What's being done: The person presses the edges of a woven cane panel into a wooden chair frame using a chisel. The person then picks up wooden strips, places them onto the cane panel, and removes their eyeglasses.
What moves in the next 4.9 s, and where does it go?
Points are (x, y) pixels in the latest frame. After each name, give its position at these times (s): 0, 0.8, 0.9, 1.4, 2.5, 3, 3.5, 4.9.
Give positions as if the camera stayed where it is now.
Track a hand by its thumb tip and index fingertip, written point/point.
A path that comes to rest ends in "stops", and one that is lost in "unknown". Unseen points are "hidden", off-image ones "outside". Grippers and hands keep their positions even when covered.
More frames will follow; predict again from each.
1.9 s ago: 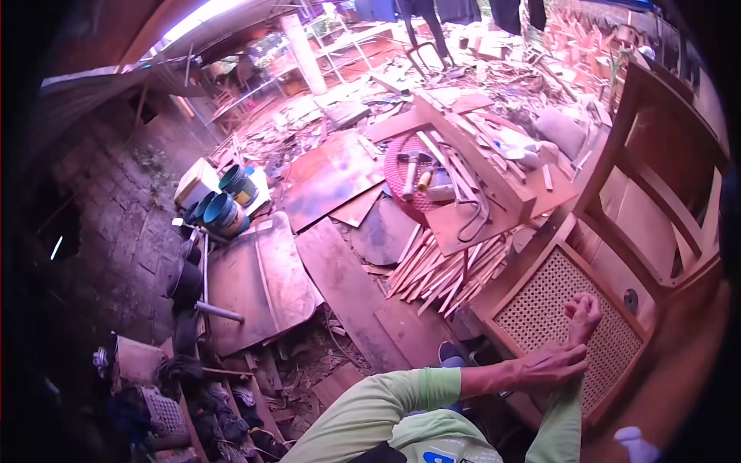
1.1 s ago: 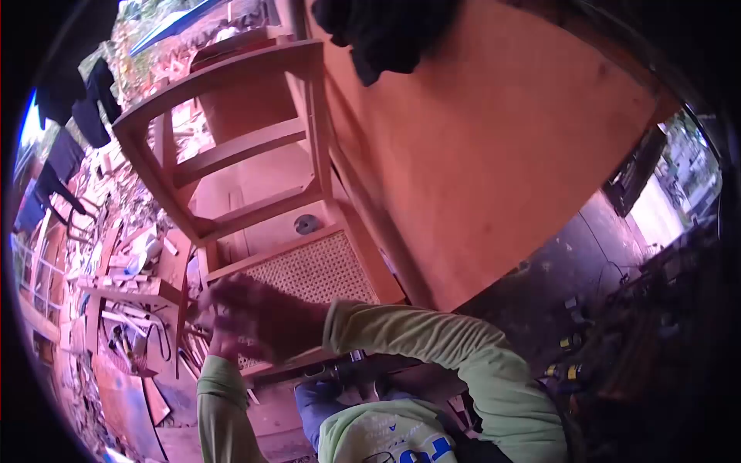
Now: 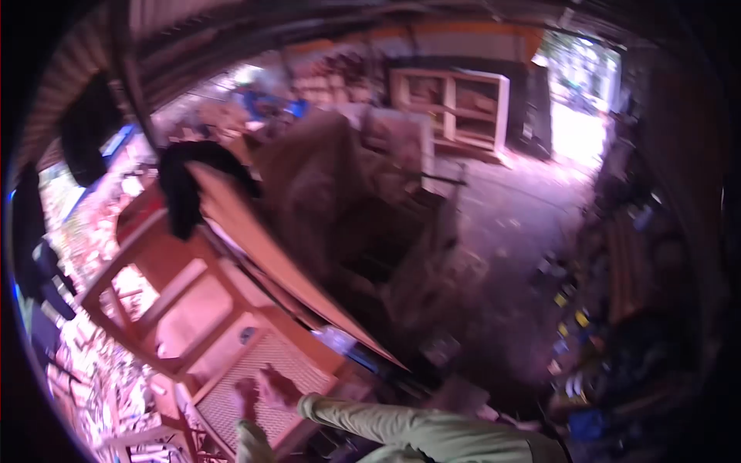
left hand: (252, 383)/(255, 382) (378, 415)/(380, 401) (350, 414)/(352, 400) outside outside outside outside outside
right hand: (256, 391)/(254, 385) (194, 340)/(198, 331) (226, 356)/(229, 350) (251, 388)/(245, 379) (246, 431)/(238, 421) (237, 446)/(232, 430) (237, 449)/(233, 433) (195, 374)/(190, 372)

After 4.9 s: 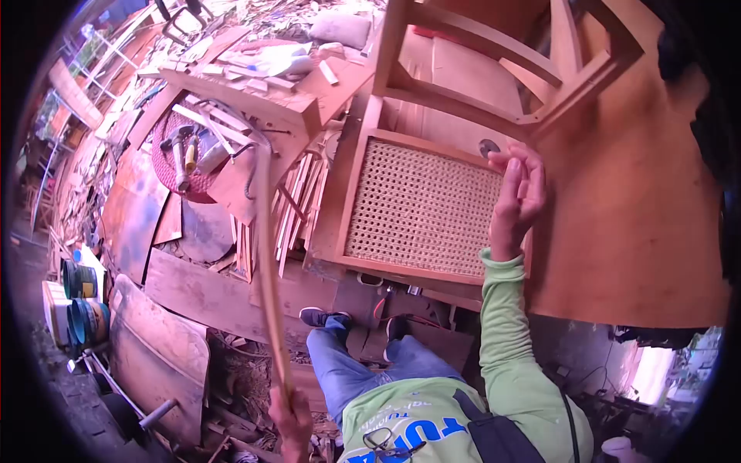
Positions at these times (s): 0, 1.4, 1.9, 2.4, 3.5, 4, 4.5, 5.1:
thin wooden strip: (267, 272) (447, 225) stops
thin wooden strip: (272, 289) (451, 234) stops

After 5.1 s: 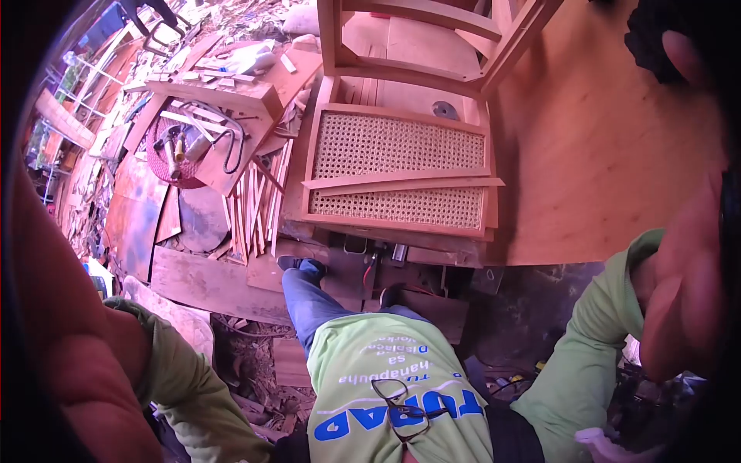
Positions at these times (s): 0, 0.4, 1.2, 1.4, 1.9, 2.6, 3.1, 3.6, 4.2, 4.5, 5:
thin wooden strip: (397, 176) (397, 176) (389, 177) (388, 176) (473, 108) (433, 173) (436, 180) (417, 179) (414, 169) stops
dark-framed eyeglasses: (402, 409) (402, 409) (402, 409) (402, 409) (402, 409) (402, 409) (402, 409) (402, 409) (402, 409) (391, 395) (422, 397)
pencil: hidden hidden hidden hidden hidden hidden hidden hidden hidden (164, 192) (283, 338)

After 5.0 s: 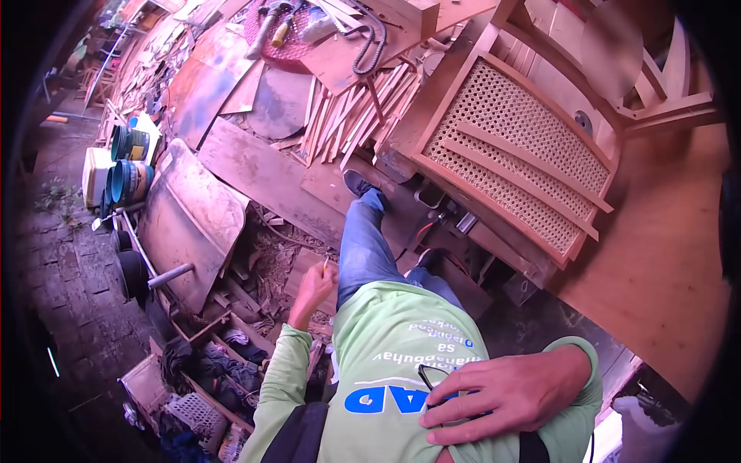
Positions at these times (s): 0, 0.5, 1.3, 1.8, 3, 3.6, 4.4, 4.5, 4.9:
dark-framed eyeglasses: (440, 391) (499, 459) (538, 303) (601, 386) outside (585, 434) (593, 437) (598, 453) (595, 439)
pencil: (325, 265) (361, 277) (496, 314) hidden hidden outside hidden hidden hidden
left hand: (329, 267)/(331, 273) (349, 250)/(358, 246) (509, 296)/(533, 290) (597, 373)/(613, 359) unknown
right hand: (477, 432)/(431, 432) (573, 448)/outside (570, 332)/(573, 311) (650, 392)/(651, 386) unknown

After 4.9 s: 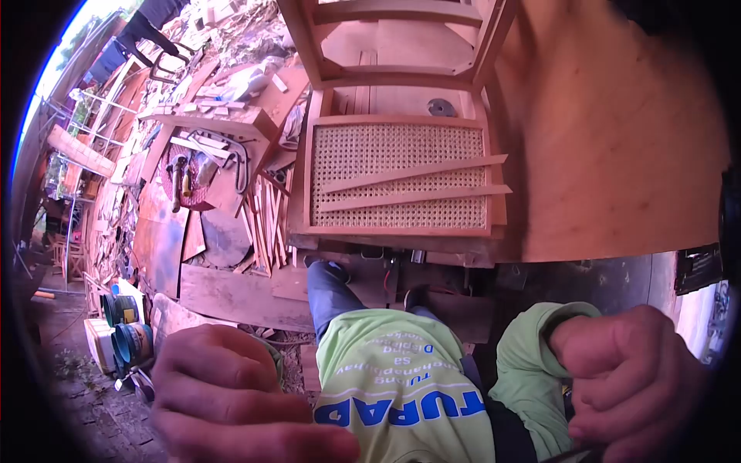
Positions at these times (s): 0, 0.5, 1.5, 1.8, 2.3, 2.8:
dark-framed eyeglasses: (446, 404) (424, 385) hidden hidden hidden hidden
left hand: outside/(314, 462) (326, 360)/(305, 344) unknown
right hand: (616, 442)/(612, 446) (530, 391)/(548, 374) unknown

